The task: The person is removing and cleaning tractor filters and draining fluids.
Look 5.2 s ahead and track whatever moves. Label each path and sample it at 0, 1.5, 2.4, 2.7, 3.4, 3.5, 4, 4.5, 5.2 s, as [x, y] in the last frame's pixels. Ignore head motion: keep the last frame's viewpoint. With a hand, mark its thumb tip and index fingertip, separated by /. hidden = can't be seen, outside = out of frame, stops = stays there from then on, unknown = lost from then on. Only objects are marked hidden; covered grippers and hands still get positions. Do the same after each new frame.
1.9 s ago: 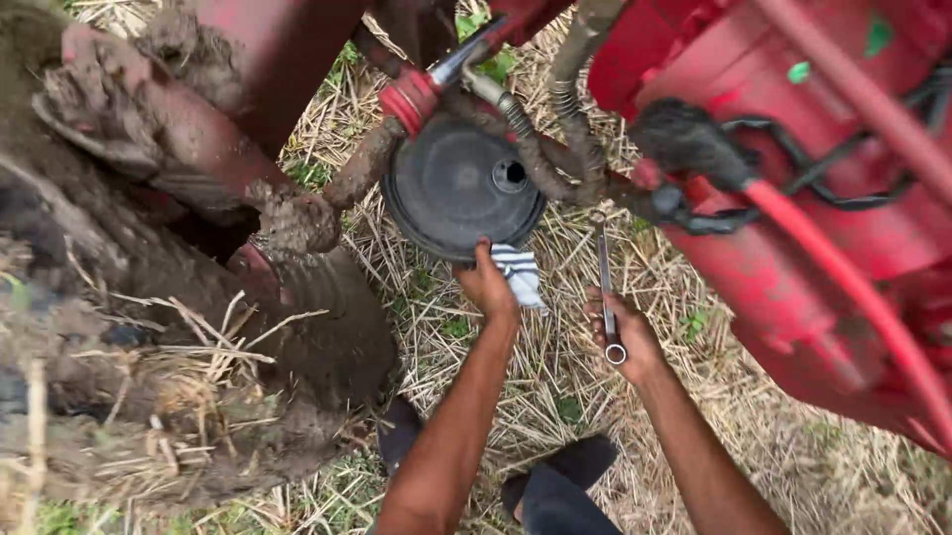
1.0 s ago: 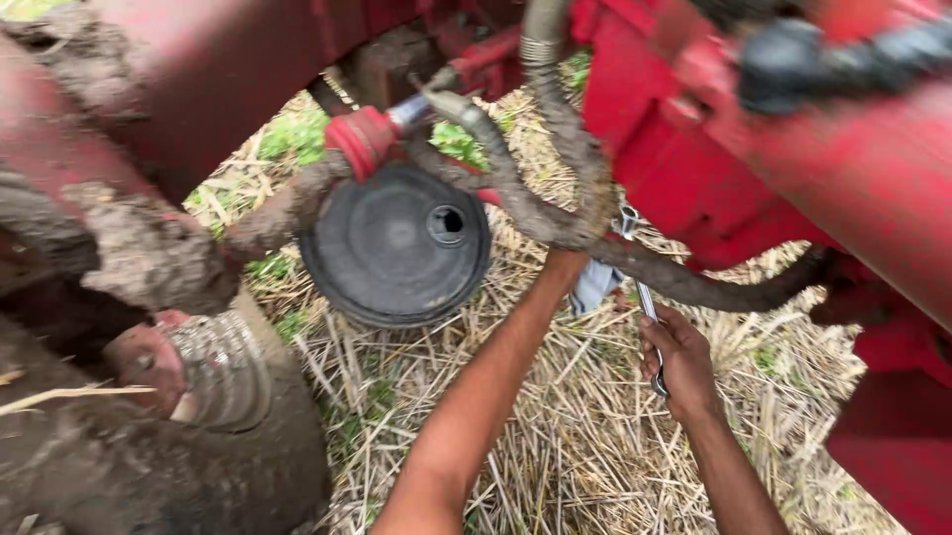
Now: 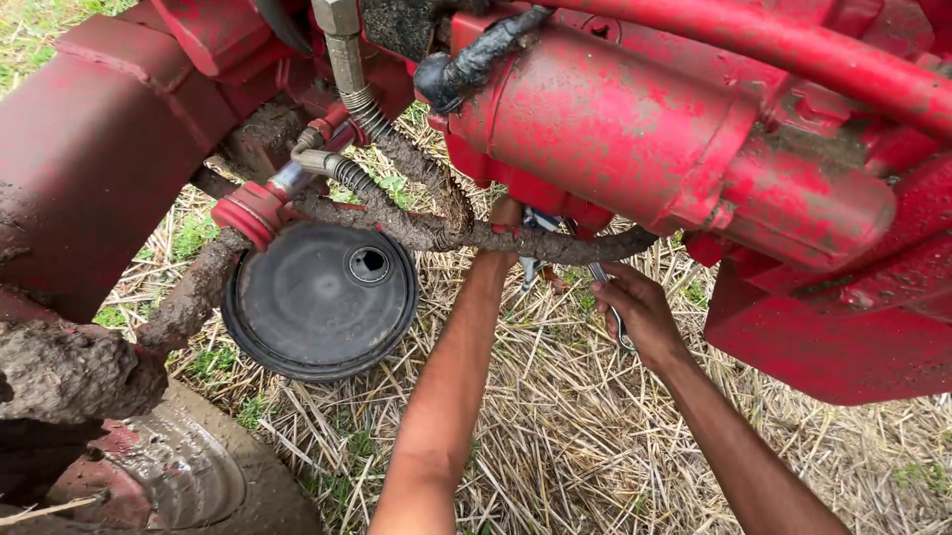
steel ring wrench: [601, 282] [579, 277] [561, 293] [667, 245] [539, 262] [555, 267] [587, 273] [618, 279] [597, 293]
white striped rag: [535, 253] [541, 256] [539, 265] [570, 273] [523, 246] [529, 253] [560, 253] [558, 260] [557, 268]
left hand: [525, 171]/[545, 166] [532, 181]/[553, 175] [476, 272]/[497, 270] [511, 244]/[531, 244] [532, 179]/[543, 181] [540, 190]/[541, 193] [562, 195]/[570, 187] [551, 173]/[563, 165] [550, 206]/[556, 196]
right hand: [597, 285]/[596, 266] [611, 272]/[593, 272] [557, 321]/[551, 335] [679, 277]/[674, 279] [537, 290]/[522, 313] [555, 302]/[542, 322] [697, 261]/[688, 279] [633, 312]/[622, 322] [610, 329]/[603, 337]

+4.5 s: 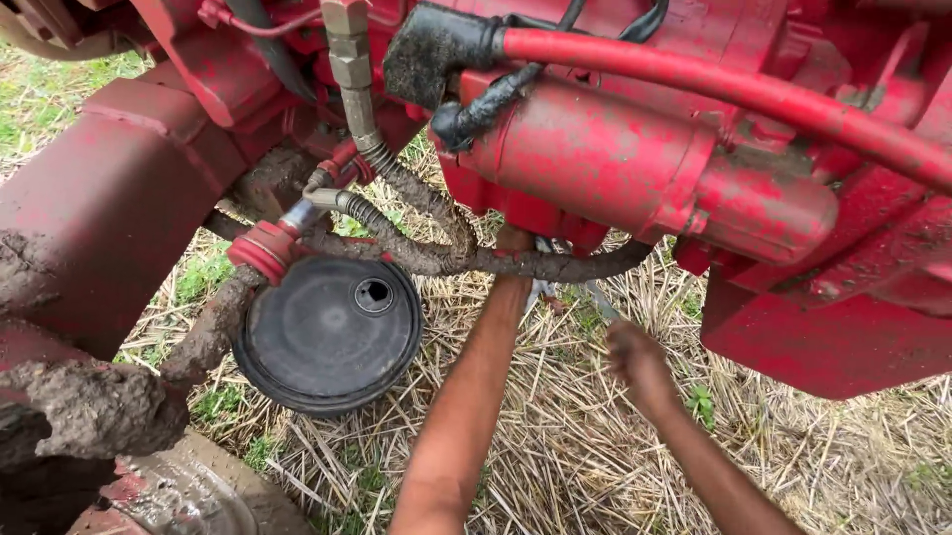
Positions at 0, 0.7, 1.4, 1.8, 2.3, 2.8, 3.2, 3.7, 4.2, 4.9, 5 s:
black lidded bucket: [327, 331] [327, 331] [327, 331] [327, 331] [327, 331] [327, 331] [327, 331] [327, 331] [315, 341] stops
steel ring wrench: [598, 297] [579, 313] [633, 263] [525, 316] [640, 258] [519, 353] [514, 481] stops
white striped rag: [541, 282] [542, 291] [549, 285] [522, 286] [550, 281] [499, 325] [496, 327] [470, 322] [491, 313] stops
left hand: [528, 201]/[540, 192] [532, 232]/[537, 222] [515, 223]/[516, 211] [524, 223]/[527, 222] [524, 217]/[537, 212] [511, 280]/[506, 276] [505, 280]/[500, 295] [484, 259]/[480, 248] [504, 258]/[501, 246] stops
right hand: [615, 328]/[607, 339] [595, 346]/[589, 355] [664, 282]/[666, 279] [530, 347]/[519, 356] [678, 270]/[673, 280] [524, 397]/[520, 426] [496, 415]/[496, 413] [386, 338]/[390, 303] [356, 359]/[354, 314] [341, 343]/[337, 309] [348, 336]/[340, 306]

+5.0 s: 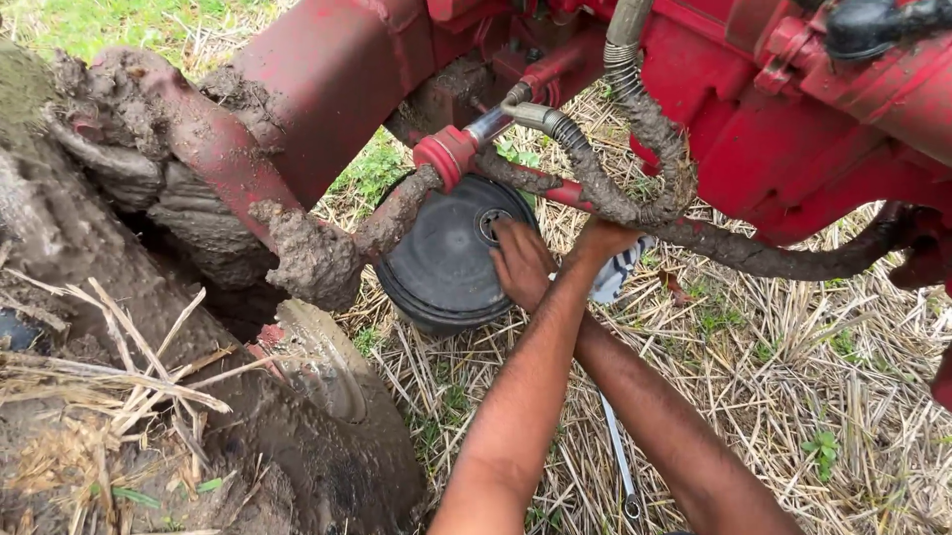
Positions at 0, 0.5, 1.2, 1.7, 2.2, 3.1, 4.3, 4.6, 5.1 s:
black lidded bucket: [454, 250] [455, 249] [470, 245] [582, 237] [621, 238] [599, 244] [599, 256] stops
white striped rag: [614, 272] [618, 273] [620, 272] [648, 285] [623, 301] [630, 413] stops
left hand: [652, 222]/[648, 203] [645, 224]/[646, 212] [645, 221]/[646, 207] [677, 236]/[666, 218] [674, 276]/[670, 272] [687, 194]/[693, 183] [688, 188]/[715, 188] [687, 182]/[718, 181] [674, 194]/[703, 210]
right hand: [489, 256]/[490, 225] [483, 248]/[489, 217] [526, 242]/[536, 280] [676, 265]/[657, 268] [690, 259]/[671, 277] [692, 263]/[673, 276] [691, 269]/[673, 279] stops

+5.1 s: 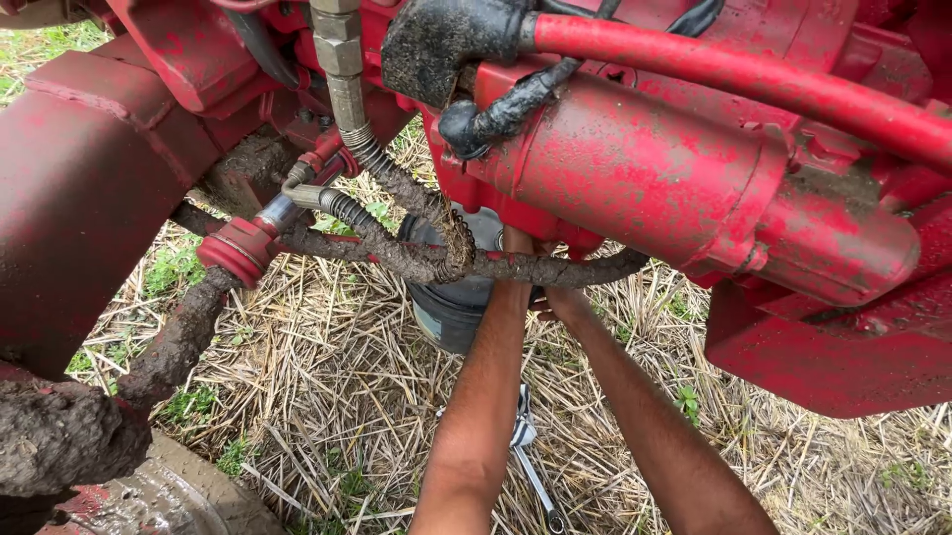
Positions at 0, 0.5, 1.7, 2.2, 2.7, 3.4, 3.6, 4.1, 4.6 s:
left hand: [514, 206]/[540, 215] [518, 200]/[543, 209] [517, 200]/[544, 200] [524, 215]/[556, 202] [525, 215]/[546, 202] [529, 189]/[542, 189] [525, 187]/[538, 188] [533, 190]/[546, 199] [531, 189]/[542, 199]

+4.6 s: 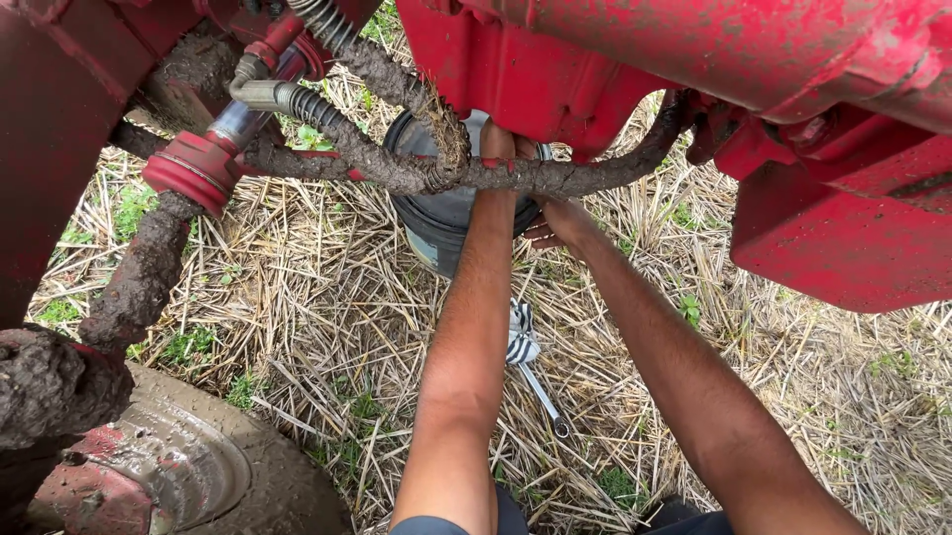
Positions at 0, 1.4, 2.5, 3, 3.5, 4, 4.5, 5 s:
black lidded bucket: [454, 199] [452, 197] [458, 194] [458, 193] [483, 191] [486, 185] [497, 181] [485, 186]
left hand: [510, 101]/[523, 113] [511, 99]/[523, 116] [530, 88]/[529, 112] [512, 102]/[497, 109] unknown
right hand: [536, 189]/[524, 209] [530, 187]/[520, 206] [536, 188]/[540, 203] [535, 188]/[530, 209] [544, 179]/[537, 200] [554, 164]/[547, 186] [544, 169]/[549, 185] [529, 162]/[527, 167]

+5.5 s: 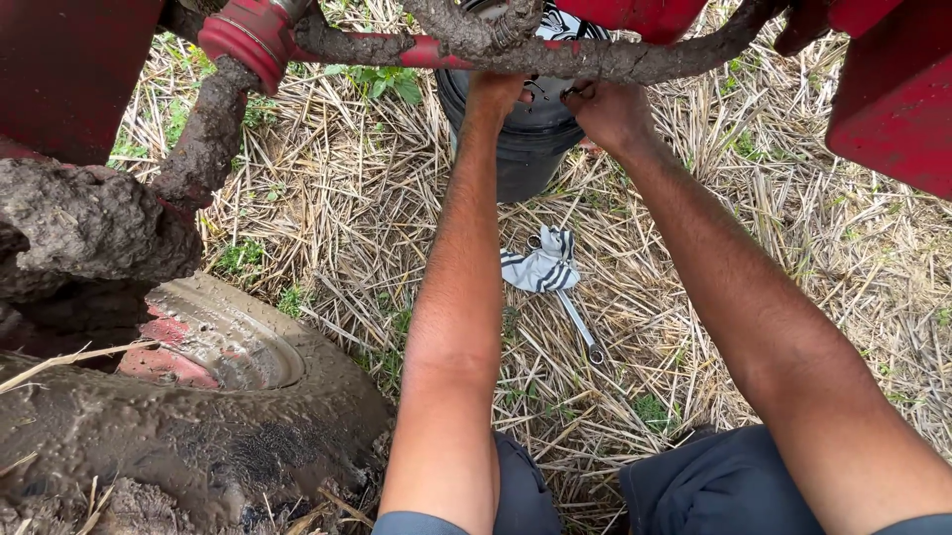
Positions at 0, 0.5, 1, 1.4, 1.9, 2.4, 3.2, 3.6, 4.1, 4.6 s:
black lidded bucket: [521, 104] [501, 99] [501, 99] [501, 99] [501, 99] [501, 99] [501, 99] [501, 99] hidden hidden
white striped rag: [541, 265] [541, 265] [541, 265] [486, 297] hidden hidden hidden hidden hidden hidden
left hand: [531, 67]/[530, 67] [530, 66]/[531, 69] [532, 77]/[523, 72] [511, 93]/[513, 92] [372, 233]/[458, 215] unknown
right hand: [569, 98]/[578, 100] [610, 89]/[613, 83] [566, 229]/[575, 222] [542, 293]/[534, 280] [591, 288]/[575, 283] unknown

